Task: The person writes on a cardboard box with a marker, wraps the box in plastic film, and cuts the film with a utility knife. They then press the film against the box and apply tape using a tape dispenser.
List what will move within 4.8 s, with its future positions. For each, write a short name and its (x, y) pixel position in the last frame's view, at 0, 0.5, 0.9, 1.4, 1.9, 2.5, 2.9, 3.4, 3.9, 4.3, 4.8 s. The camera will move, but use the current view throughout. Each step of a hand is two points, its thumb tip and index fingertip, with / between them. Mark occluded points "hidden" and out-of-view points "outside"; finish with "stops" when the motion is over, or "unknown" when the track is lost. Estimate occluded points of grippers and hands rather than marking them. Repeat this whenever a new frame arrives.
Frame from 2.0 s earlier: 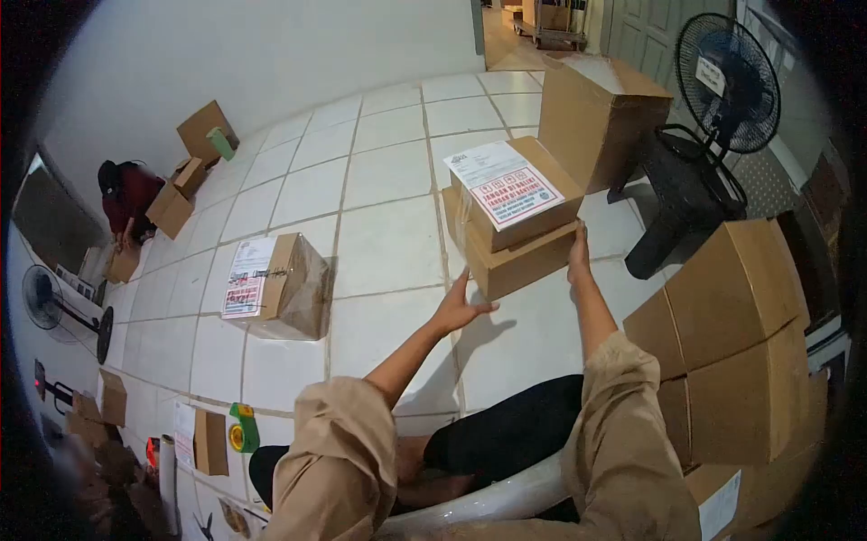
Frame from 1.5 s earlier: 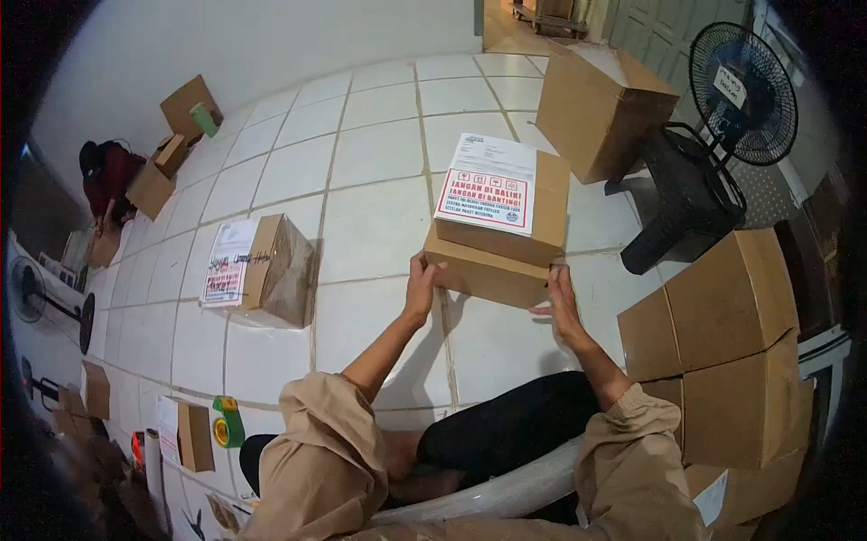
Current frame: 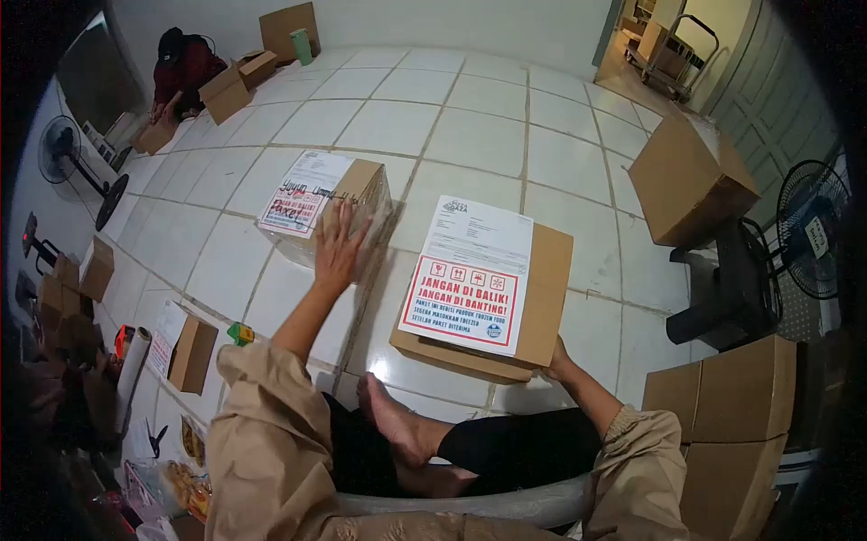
roll of clear plastic film: (463, 510) (473, 511) (472, 522) (430, 490) (435, 482) (438, 474) (433, 477) (433, 474) (443, 480) (449, 519) (438, 435)
left hand: (356, 242)/(364, 218) (369, 263)/(369, 222) outside/(375, 501) (335, 515)/(357, 485) outside outside outside outside/(374, 535) (356, 508)/(327, 491) (318, 496)/(294, 480) (324, 468)/(294, 447)
right hand: (550, 311)/(524, 315) (580, 468)/(574, 437) (565, 527)/(579, 489) outside/(542, 534) outside outside outside outside outside unknown

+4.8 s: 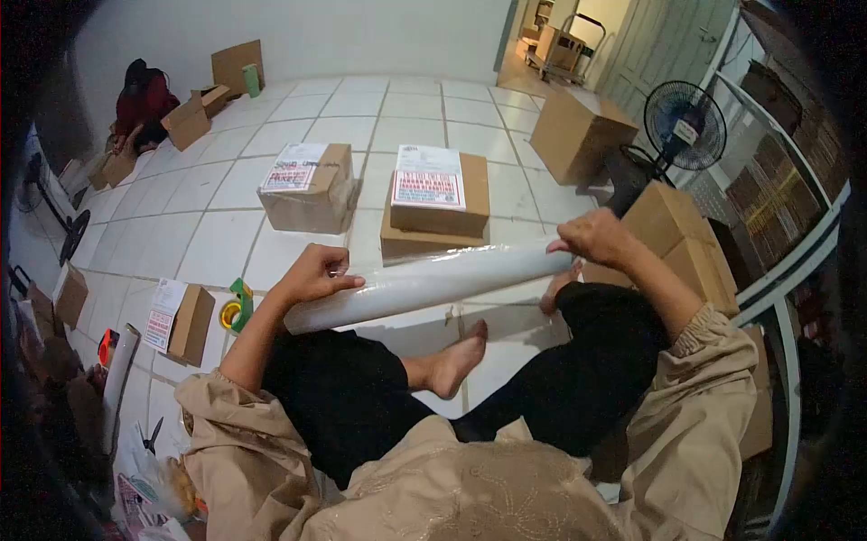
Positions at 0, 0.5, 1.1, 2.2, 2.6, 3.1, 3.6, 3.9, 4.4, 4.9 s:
roll of clear plastic film: (431, 283) (444, 279) (428, 283) (441, 227) (448, 197) (470, 155) (471, 142) (470, 148) (454, 148) (449, 147)
left hand: (359, 284)/(332, 278) (383, 292)/(364, 282) (372, 293)/(356, 289) (332, 229)/(331, 226) (319, 189)/(319, 185) (304, 132)/(303, 136) (301, 84)/(294, 85) (286, 62)/(281, 64) (286, 30)/(280, 28) (298, 5)/(290, 1)
right hand: (552, 252)/(573, 240) (528, 289)/(535, 286) (514, 276)/(521, 273) (546, 235)/(552, 232) (567, 203)/(566, 205) (594, 155)/(588, 160) (613, 120)/(604, 118) (621, 94)/(613, 89) (637, 66)/(631, 61) (625, 42)/(623, 37)

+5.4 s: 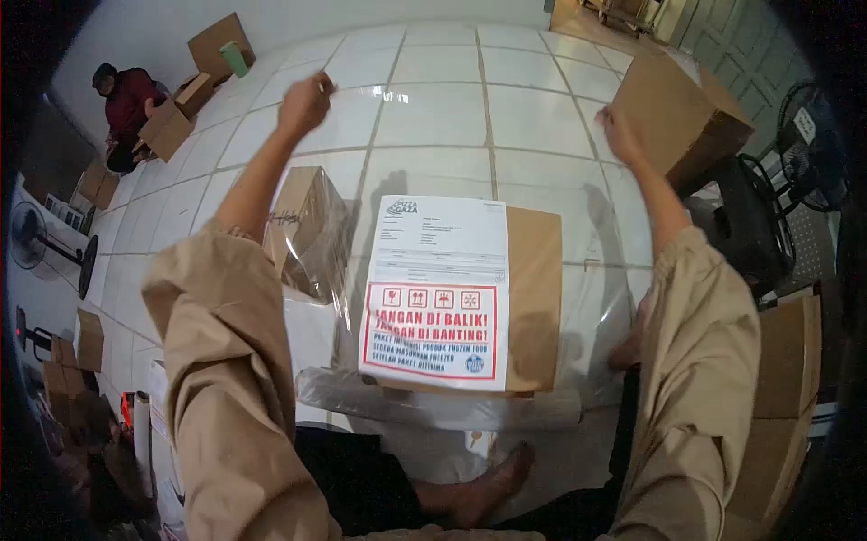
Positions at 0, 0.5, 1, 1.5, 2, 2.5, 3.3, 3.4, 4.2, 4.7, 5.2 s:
stacked cardboard boxes with a red warning label: (461, 295) (461, 295) (461, 295) (461, 295) (461, 295) (464, 298) (467, 315) (468, 312) (476, 378) (475, 461) (469, 457)
left hand: (331, 90)/(327, 89) (390, 303)/(391, 302) (356, 293)/(363, 291) (310, 335)/(337, 355) (315, 336)/(319, 306) (399, 228)/(403, 214) unknown
right hand: (605, 121)/(601, 118) (525, 300)/(518, 299) (615, 238)/(604, 225) (414, 418)/(387, 336) (420, 436)/(383, 339) (560, 244)/(537, 252) (658, 277)/(663, 286) (658, 278)/(663, 287) (662, 305)/(670, 313) (597, 392)/(593, 378) (563, 429)/(544, 405)

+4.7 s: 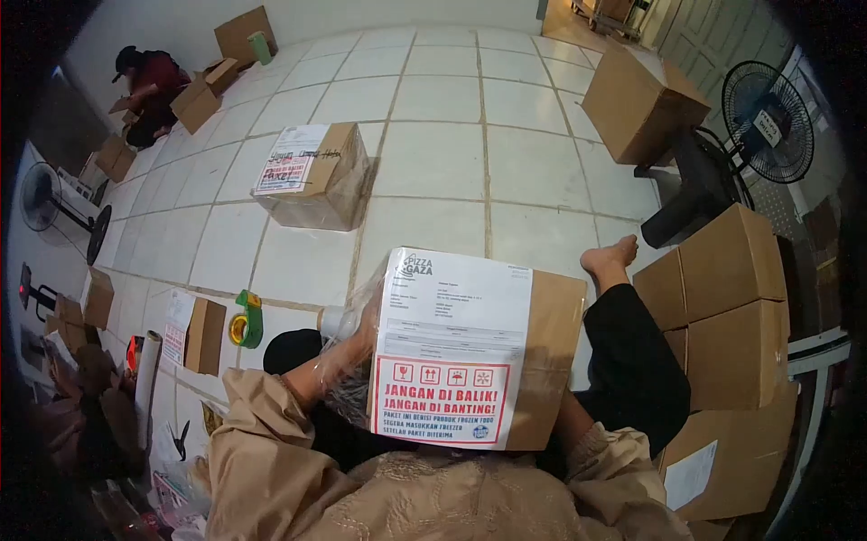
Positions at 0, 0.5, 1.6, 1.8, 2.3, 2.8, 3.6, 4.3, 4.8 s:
stacked cardboard boxes with a red warning label: (471, 350) (466, 335) (472, 341) (477, 366) (478, 369) (466, 330) (472, 308) (477, 286) (475, 293)
roll of clear plastic film: (454, 338) (454, 338) (454, 338) (454, 338) (454, 338) (458, 295) (457, 258) (458, 237) (462, 230)
right hand: (571, 290)/(568, 291) (545, 319)/(528, 308) (473, 279)/(471, 291) (467, 276)/(467, 293) (465, 274)/(465, 286) (448, 258)/(459, 264) (461, 251)/(467, 259) (473, 234)/(471, 235) (528, 250)/(522, 248)

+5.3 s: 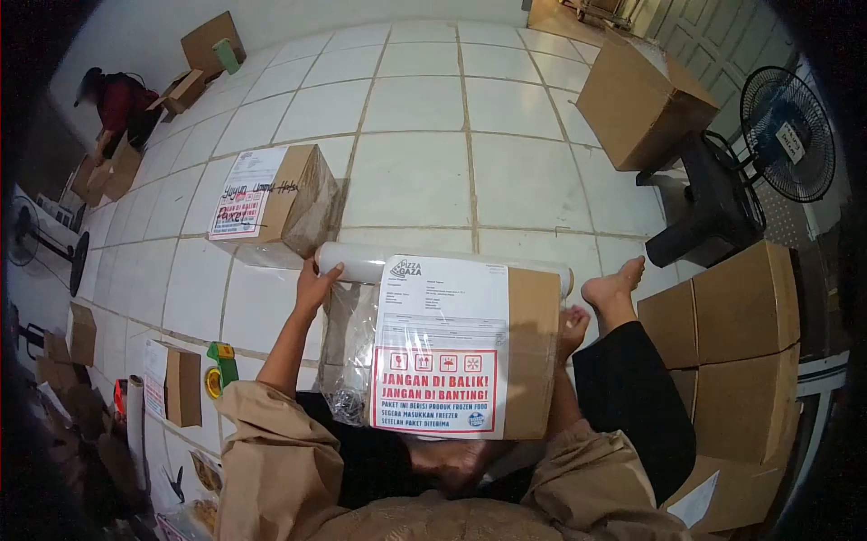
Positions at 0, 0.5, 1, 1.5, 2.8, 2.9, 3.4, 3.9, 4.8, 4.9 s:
roll of clear plastic film: (444, 265) (446, 236) (453, 225) (431, 439) (412, 446) (415, 443) (421, 444) (428, 450) stops
yellow utility knife: hidden hidden hidden (252, 492) (252, 492) (252, 493) (244, 492) outside outside outside
left hand: (339, 267)/(322, 258) (317, 228)/(311, 226) (220, 222)/(231, 208) (194, 412)/(189, 393) (240, 456)/(234, 451) (253, 470)/(244, 466) (252, 471)/(243, 469) outside/(285, 536) (420, 533)/(415, 526) (423, 535)/(416, 527)
right hand: (552, 304)/(563, 297) (580, 233)/(578, 235) (695, 244)/(678, 243) (696, 434)/(686, 417) (488, 502)/(491, 497) (492, 499)/(492, 496) (489, 490)/(460, 465) outside/(365, 535) (448, 520)/(446, 515) (450, 520)/(449, 517)

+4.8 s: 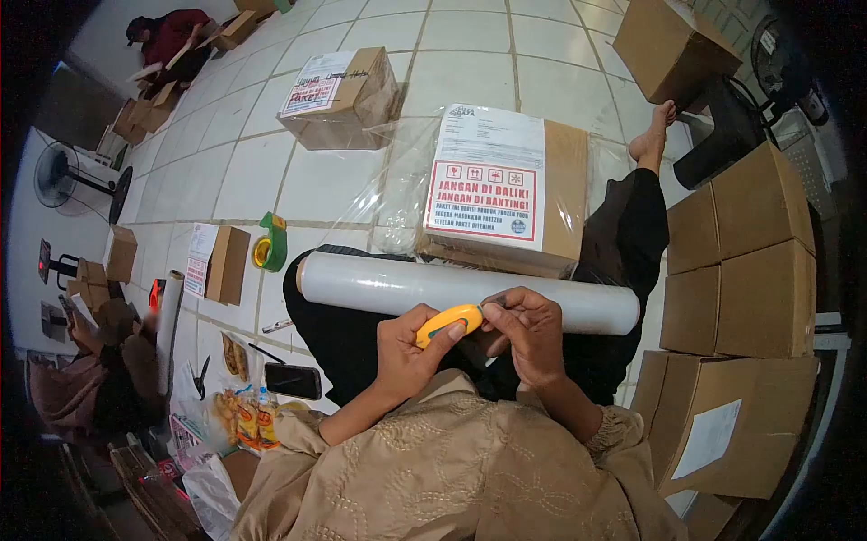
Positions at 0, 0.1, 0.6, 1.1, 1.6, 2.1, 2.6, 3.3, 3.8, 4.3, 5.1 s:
roll of clear plastic film: (467, 293) (467, 293) (467, 293) (467, 293) (471, 317) (469, 329) (468, 332) (478, 338) (500, 344) (519, 350) (528, 370)
yellow utility knife: (448, 323) (449, 325) (460, 322) (436, 307) (467, 301) (514, 306) (339, 282) (430, 295) (447, 303) (628, 315) (576, 314)
left hand: (458, 325)/(452, 327) (461, 327)/(453, 328) (448, 333)/(455, 322) (435, 314)/(429, 295) (454, 305)/(451, 278) (484, 315)/(503, 289) (322, 293)/(332, 269) (392, 301)/(402, 275) (400, 306)/(405, 291) (572, 317)/(595, 298) (519, 321)/(528, 296)
right hand: (489, 309)/(486, 309) (490, 307)/(489, 309) (494, 307)/(496, 317) (504, 330)/(493, 323) (518, 338)/(503, 316) (512, 345)/(501, 331) (514, 349)/(502, 335) (516, 354)/(502, 337) (516, 358)/(504, 338) (517, 367)/(508, 346) (548, 387)/(533, 362)

